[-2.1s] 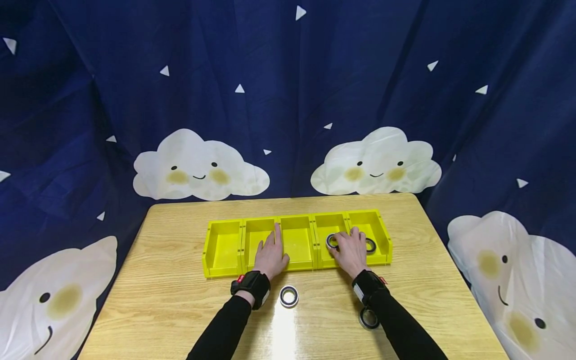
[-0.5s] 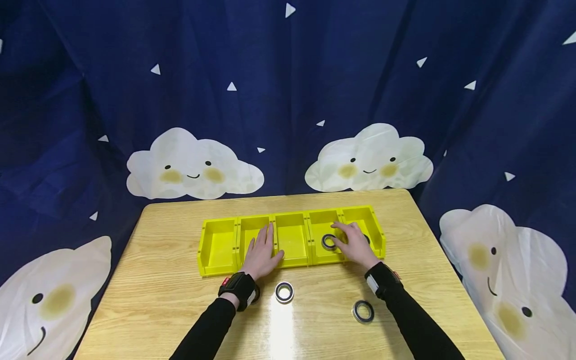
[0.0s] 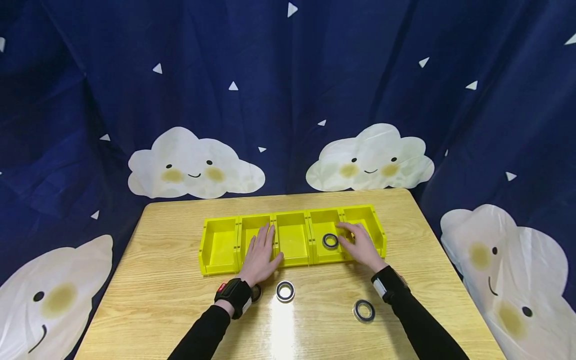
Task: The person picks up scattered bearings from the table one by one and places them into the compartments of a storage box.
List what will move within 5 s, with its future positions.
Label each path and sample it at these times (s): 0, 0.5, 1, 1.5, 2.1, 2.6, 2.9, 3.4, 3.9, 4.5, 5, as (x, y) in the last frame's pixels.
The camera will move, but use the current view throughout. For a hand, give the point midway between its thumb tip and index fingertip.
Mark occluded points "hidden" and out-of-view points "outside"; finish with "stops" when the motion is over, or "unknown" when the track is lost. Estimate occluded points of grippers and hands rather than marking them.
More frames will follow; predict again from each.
black and silver ring bearing: (364, 310) (364, 310) (364, 310) (364, 310) (351, 303) (337, 289) (331, 280) (321, 264) (314, 254) (309, 241) (305, 234)
left hand: (280, 239) (260, 235) (243, 234) (243, 234) unknown
right hand: (340, 232) (354, 262) (358, 302) (360, 315) (347, 307) (333, 290) (327, 281) (318, 266) (310, 255) (306, 244) (303, 236)

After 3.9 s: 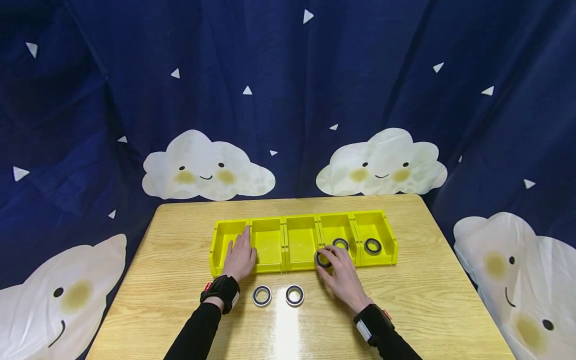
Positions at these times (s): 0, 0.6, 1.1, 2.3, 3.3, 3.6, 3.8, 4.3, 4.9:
black and silver ring bearing: (324, 258) (319, 245) (316, 238) (307, 237) (304, 245) stops
right hand: (321, 259) (316, 248) (313, 239) (305, 238) (302, 246) stops

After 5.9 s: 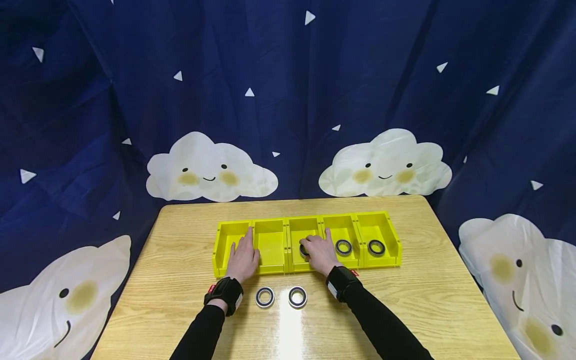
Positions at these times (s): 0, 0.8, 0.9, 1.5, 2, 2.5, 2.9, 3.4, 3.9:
right hand: (305, 250) (311, 230) stops

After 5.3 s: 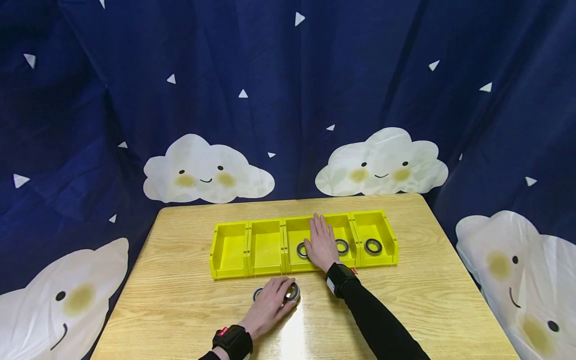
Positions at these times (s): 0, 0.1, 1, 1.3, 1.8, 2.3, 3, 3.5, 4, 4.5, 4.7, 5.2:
black and silver ring bearing: (290, 293) (288, 291) (275, 275) (267, 269) (261, 264) (262, 266) (264, 274) (262, 269) (261, 262) (257, 252) (253, 246) (236, 234)
left hand: (297, 290) (296, 289) (282, 274) (275, 268) (268, 263) (268, 265) (271, 273) (270, 268) (269, 261) (264, 250) (260, 244) (241, 231)

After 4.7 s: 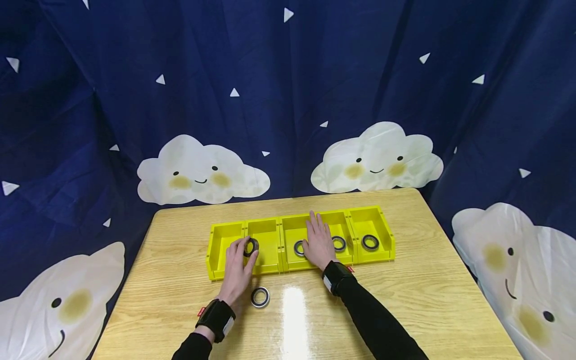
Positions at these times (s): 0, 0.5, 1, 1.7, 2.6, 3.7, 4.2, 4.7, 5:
black and silver ring bearing: (249, 246) (232, 235) (227, 239) (227, 237) (266, 250) stops
left hand: (256, 244) (237, 232) (233, 235) (234, 234) (271, 246) (272, 298) (271, 300) (268, 298) (267, 293)

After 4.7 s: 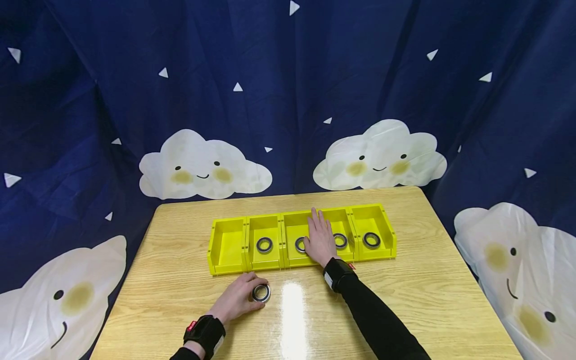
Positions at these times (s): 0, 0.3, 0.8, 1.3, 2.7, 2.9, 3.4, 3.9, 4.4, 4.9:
black and silver ring bearing: (260, 292) (260, 289) (254, 278) (247, 266) (230, 250) (231, 251) (233, 252) stops
left hand: (269, 294) (268, 289) (262, 277) (254, 266) (237, 247) (237, 247) (239, 249) (240, 250) (239, 251) (239, 255)

